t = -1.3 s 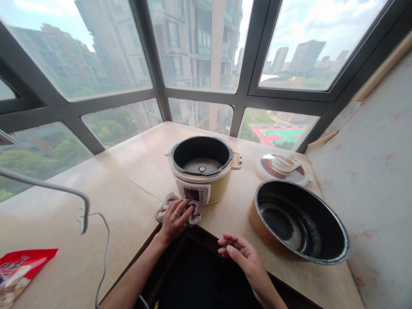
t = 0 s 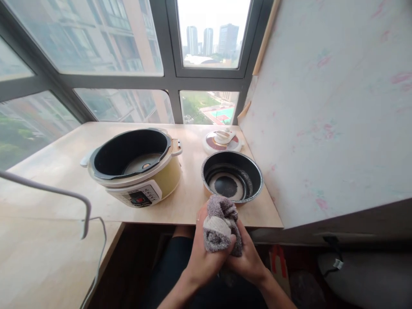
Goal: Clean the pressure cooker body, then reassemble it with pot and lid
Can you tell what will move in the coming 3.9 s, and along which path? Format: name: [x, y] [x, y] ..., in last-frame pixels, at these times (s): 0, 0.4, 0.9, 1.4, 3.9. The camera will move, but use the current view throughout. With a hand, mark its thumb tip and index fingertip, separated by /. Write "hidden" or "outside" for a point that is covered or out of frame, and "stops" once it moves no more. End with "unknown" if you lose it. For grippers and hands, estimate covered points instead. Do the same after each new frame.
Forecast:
gray cleaning cloth: [221, 225] [275, 234] [272, 208] [266, 199] [220, 187]
black-lined inner pot: [232, 178] [232, 178] [232, 178] [232, 178] [164, 114]
left hand: [231, 236]/[216, 203] [295, 285]/[255, 202] [221, 211]/[225, 204] [190, 221]/[185, 201] [107, 123]/[112, 99]
right hand: [213, 257]/[217, 213] [259, 236]/[261, 220] [265, 198]/[272, 196] [255, 193]/[267, 178] [219, 99]/[224, 85]

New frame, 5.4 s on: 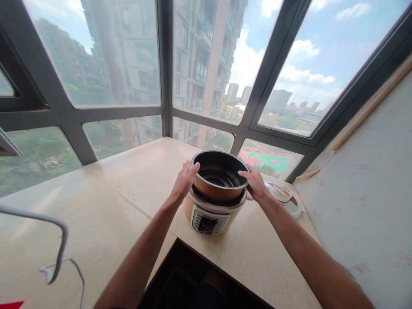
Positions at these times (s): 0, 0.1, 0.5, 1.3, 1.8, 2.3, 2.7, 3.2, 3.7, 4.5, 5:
black-lined inner pot: [220, 176] [219, 178] [217, 181] stops
cream pressure cooker body: [212, 211] [212, 211] [212, 211] [212, 211] [215, 202] [217, 200] [218, 199] [218, 196] [220, 195] [219, 196] [215, 196]
left hand: [199, 163]/[199, 160] [199, 165]/[197, 162] [199, 180]/[194, 169] [197, 182]/[190, 170] [192, 183]/[191, 172] stops
right hand: [238, 172]/[239, 167] [238, 175]/[238, 170] [241, 185]/[240, 175] [235, 188]/[239, 173] [245, 181]/[240, 183] [250, 186]/[244, 182] [251, 187]/[246, 181] [249, 188]/[248, 180] [251, 190]/[250, 183] [251, 191]/[253, 186] [265, 187]/[264, 184]

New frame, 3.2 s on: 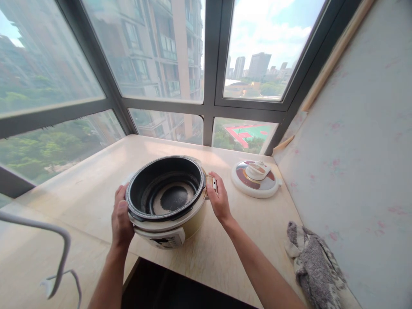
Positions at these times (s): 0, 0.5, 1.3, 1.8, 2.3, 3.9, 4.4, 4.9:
cream pressure cooker body: [167, 207] [168, 206] [168, 206] [167, 206] [166, 205] [175, 207] [174, 219] [171, 228]
white and brown cooker lid: [255, 177] [255, 177] [255, 177] [255, 177] [253, 177] hidden [162, 177] [160, 185]
left hand: [123, 201]/[130, 184] [124, 201]/[131, 183] [124, 201]/[131, 183] [124, 201]/[132, 183] [125, 200]/[129, 182] [121, 179]/[123, 176] [126, 181]/[129, 187] [126, 184]/[129, 188]
right hand: [209, 184]/[209, 173] [209, 188]/[212, 176] [208, 189]/[215, 180] [230, 177]/[231, 171] [253, 171]/[257, 167] unknown

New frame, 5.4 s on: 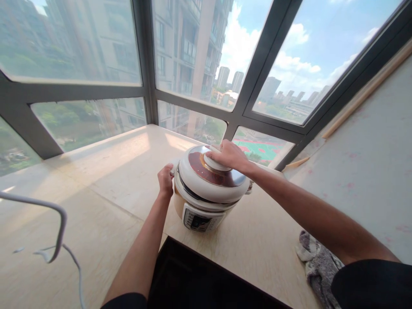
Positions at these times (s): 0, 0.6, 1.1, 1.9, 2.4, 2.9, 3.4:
right hand: [207, 154]/[218, 150] [201, 159]/[213, 154] [202, 160]/[208, 155] [208, 155]/[214, 153] [202, 158]/[209, 155] stops

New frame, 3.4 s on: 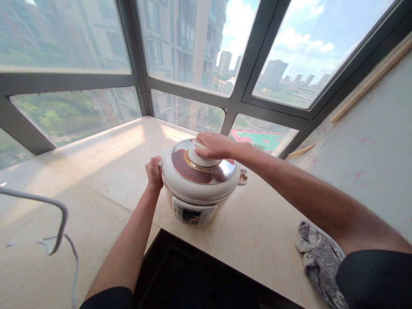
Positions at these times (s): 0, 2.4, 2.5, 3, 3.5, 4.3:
cream pressure cooker body: [196, 209] [195, 207] [199, 208] [197, 209] [219, 224] [297, 254]
white and brown cooker lid: [200, 167] [197, 165] [199, 166] [198, 166] [219, 177] [304, 207]

